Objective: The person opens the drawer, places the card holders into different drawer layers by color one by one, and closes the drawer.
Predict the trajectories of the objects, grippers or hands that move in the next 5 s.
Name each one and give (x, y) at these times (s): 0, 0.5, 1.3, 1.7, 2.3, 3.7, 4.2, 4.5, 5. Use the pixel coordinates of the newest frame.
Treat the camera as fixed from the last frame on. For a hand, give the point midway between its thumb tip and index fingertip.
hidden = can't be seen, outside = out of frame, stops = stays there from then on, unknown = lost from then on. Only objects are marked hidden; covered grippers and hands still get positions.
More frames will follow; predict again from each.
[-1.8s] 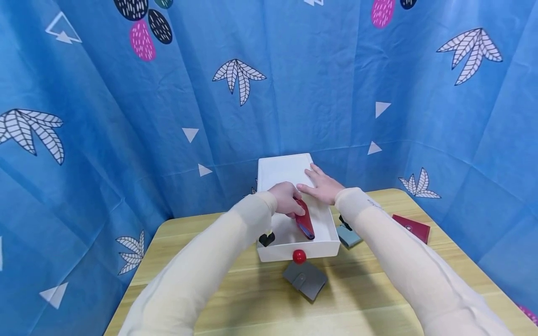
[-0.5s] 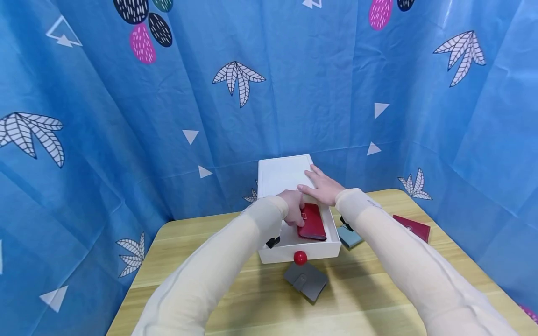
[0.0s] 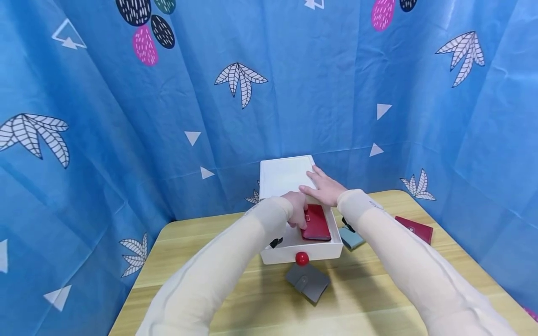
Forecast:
left hand: (305, 221) (306, 223) (299, 212) (290, 190) (282, 180) (282, 180) unknown

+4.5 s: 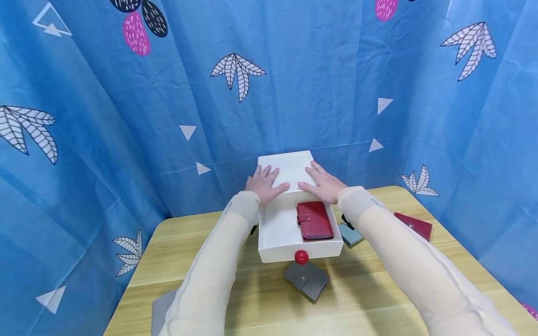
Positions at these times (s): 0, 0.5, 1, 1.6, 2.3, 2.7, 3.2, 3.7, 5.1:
small red card holder with snap: (415, 226) (415, 226) (415, 226) (415, 226) (415, 226) (415, 226) (404, 228) (403, 227) (389, 222)

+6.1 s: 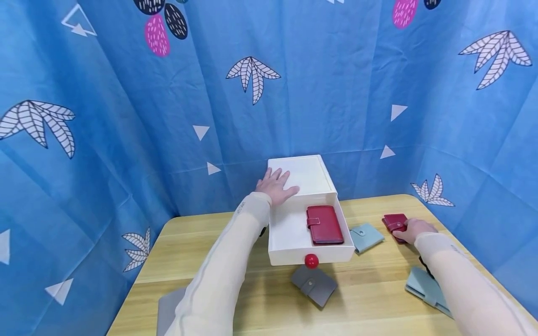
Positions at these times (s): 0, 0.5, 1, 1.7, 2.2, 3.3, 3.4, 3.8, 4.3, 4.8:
right hand: (400, 233) (393, 224) (392, 227) (395, 233) (396, 233) (397, 232) (398, 231) (404, 228) (406, 227) (408, 224)

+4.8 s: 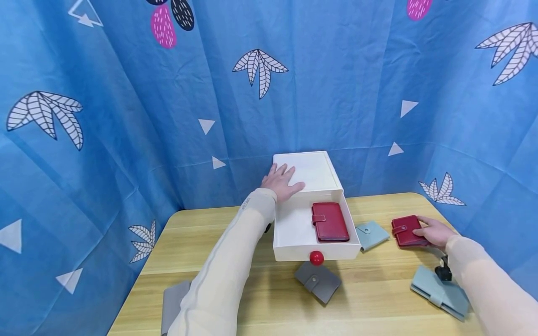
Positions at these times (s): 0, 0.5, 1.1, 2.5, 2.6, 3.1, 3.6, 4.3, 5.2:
small red card holder with snap: (409, 231) (409, 224) (401, 213) (370, 199) (367, 199) (356, 202) (334, 210) (312, 218) (291, 223)
right hand: (415, 224) (412, 217) (403, 207) (377, 195) (375, 197) (364, 202) (340, 209) (314, 217) (289, 224)

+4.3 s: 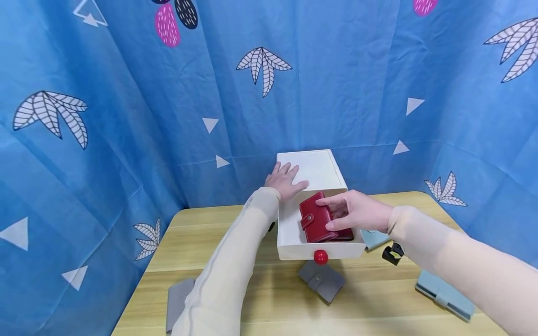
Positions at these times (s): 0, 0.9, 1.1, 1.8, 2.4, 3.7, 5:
small red card holder with snap: (317, 217) (295, 223) (292, 223) (291, 226) (294, 229) (291, 231) (296, 232)
right hand: (318, 216) (293, 223) (289, 224) (287, 227) (296, 233) (294, 237) (312, 239)

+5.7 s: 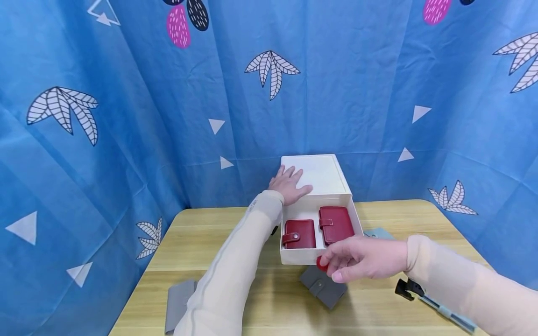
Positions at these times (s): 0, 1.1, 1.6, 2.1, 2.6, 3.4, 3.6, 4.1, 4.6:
white drawer with red knob: (321, 239) (321, 239) (321, 239) (324, 239) (324, 236) (322, 226) (321, 221) (320, 216) (320, 216)
right hand: (326, 274) (319, 291) (314, 279) (314, 278) (314, 273) (310, 255) (309, 249) (308, 239) (316, 237)

